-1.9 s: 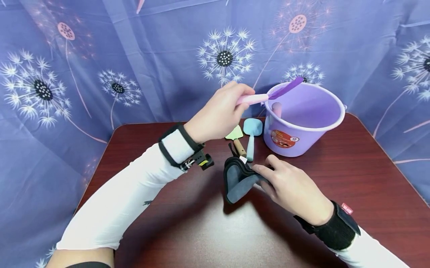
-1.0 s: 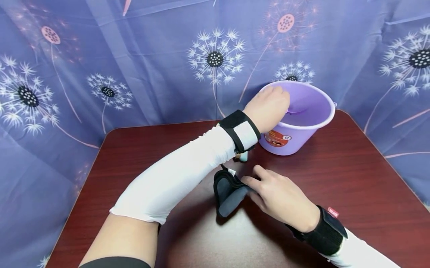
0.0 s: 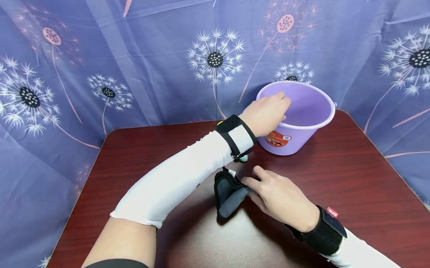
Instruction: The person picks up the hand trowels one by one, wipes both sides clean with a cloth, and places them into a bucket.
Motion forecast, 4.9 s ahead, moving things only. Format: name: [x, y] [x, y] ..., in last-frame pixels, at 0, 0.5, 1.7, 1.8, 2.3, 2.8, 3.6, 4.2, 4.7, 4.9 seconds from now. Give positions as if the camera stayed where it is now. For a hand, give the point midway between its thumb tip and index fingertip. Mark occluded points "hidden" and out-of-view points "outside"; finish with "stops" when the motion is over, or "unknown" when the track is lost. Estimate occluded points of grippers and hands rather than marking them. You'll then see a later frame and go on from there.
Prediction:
dark gray folded cloth: [230, 194] [232, 192] [233, 198] [234, 198] [235, 199] [235, 193] [232, 161] [218, 149] [211, 156] [213, 156]
green trowel with wooden handle: [227, 139] [227, 139] [228, 136] [229, 136] [227, 135] [221, 138] [202, 140] [196, 148] [191, 157] [192, 157]
left hand: [288, 114] [269, 101] [235, 142] [236, 146] [228, 148] [215, 148] [192, 149] [188, 156] [191, 161] [192, 162]
right hand: [248, 188] [249, 186] [252, 194] [253, 194] [254, 195] [254, 188] [249, 156] [238, 142] [228, 145] [229, 145]

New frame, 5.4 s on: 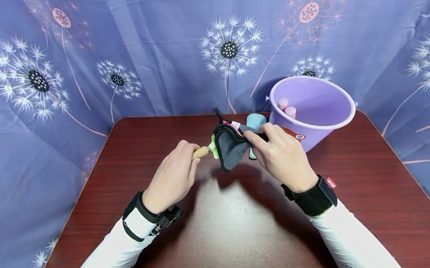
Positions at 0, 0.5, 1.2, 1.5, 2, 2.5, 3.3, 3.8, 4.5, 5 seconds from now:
dark gray folded cloth: [232, 146] [240, 136] [230, 146] [227, 148] [221, 156] [223, 155] [240, 147] [242, 148] [236, 154] [234, 156]
green trowel with wooden handle: [211, 147] [212, 142] [208, 150] [207, 150] [217, 135] [213, 134] [209, 139] [210, 144] [212, 151] [210, 154]
left hand: [202, 156] [201, 153] [206, 155] [205, 155] [202, 151] [200, 149] [193, 150] [196, 154] [204, 158] [205, 158]
right hand: [252, 137] [262, 132] [248, 143] [246, 145] [238, 152] [241, 148] [258, 137] [261, 137] [252, 147] [248, 148]

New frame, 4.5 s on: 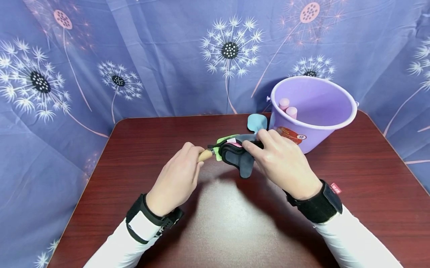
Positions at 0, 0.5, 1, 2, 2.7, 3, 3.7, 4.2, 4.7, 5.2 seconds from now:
dark gray folded cloth: [237, 154] [235, 156] [229, 155] [221, 166] [233, 155] [236, 150] [238, 135] [232, 137] [224, 147] [224, 156]
green trowel with wooden handle: [213, 152] [212, 155] [207, 156] [231, 138] [211, 151] [213, 146] [207, 150] [210, 155] [249, 138] [244, 137]
right hand: [253, 148] [249, 148] [246, 146] [241, 150] [251, 141] [258, 135] [259, 142] [250, 151] [244, 154] [246, 146]

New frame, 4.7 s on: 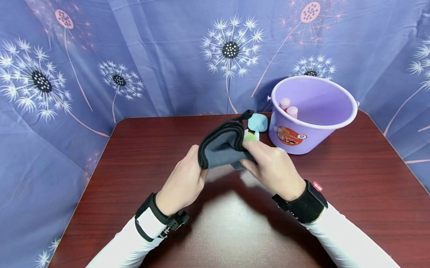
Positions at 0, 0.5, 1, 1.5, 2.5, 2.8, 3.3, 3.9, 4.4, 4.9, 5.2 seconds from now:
dark gray folded cloth: [225, 146] [224, 155] [230, 151] [235, 144] [234, 149] [229, 154] [219, 166] [218, 168] [222, 163] [228, 158] [232, 148]
green trowel with wooden handle: [249, 137] [245, 136] [207, 153] [213, 142] [212, 140] [211, 140] [212, 139] [207, 130] [219, 141] [210, 153] [209, 155]
left hand: [212, 160] [212, 160] [209, 157] [203, 153] [199, 151] [200, 151] [200, 149] [196, 143] [205, 152] [210, 157] [210, 158]
right hand: [245, 153] [247, 146] [253, 137] [260, 132] [254, 135] [248, 140] [235, 153] [234, 155] [237, 149] [248, 141] [254, 136]

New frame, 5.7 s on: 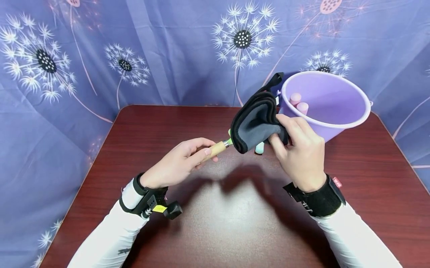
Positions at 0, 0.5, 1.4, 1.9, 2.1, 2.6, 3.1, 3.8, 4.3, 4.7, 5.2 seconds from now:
dark gray folded cloth: [257, 123] [267, 110] [243, 124] [233, 140] [230, 144] [238, 152] [252, 144] [259, 132] [253, 131] [243, 142] [237, 152]
green trowel with wooden handle: [226, 143] [231, 139] [218, 147] [204, 158] [250, 118] [228, 131] [229, 133] [228, 133] [224, 129] stops
left hand: [218, 152] [217, 152] [215, 151] [214, 153] [214, 152] [213, 148] [213, 148] [212, 147] [210, 144] stops
right hand: [279, 123] [286, 118] [268, 132] [258, 138] [256, 138] [258, 138] [274, 128] [284, 119] [279, 122] [269, 130] [258, 138]

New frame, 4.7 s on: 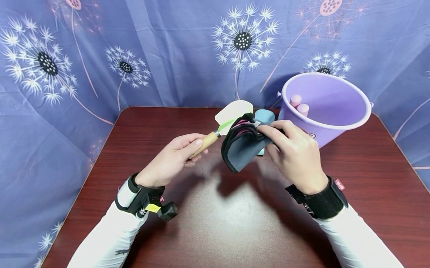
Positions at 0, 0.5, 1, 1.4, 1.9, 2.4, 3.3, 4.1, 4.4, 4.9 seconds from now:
dark gray folded cloth: [244, 143] [238, 153] [239, 154] [239, 154] [239, 153] [240, 153] [253, 142] [263, 134] [260, 135] [247, 146]
green trowel with wooden handle: [223, 128] [223, 127] [228, 131] [230, 136] [227, 140] [221, 145] [228, 138] [228, 135] stops
left hand: [209, 143] [208, 144] [213, 147] [215, 151] [216, 152] [216, 152] [213, 147] [211, 146] [211, 147] [215, 148]
right hand: [270, 132] [259, 139] [256, 141] [257, 140] [258, 140] [259, 139] [278, 128] [290, 120] [286, 122] [268, 132]

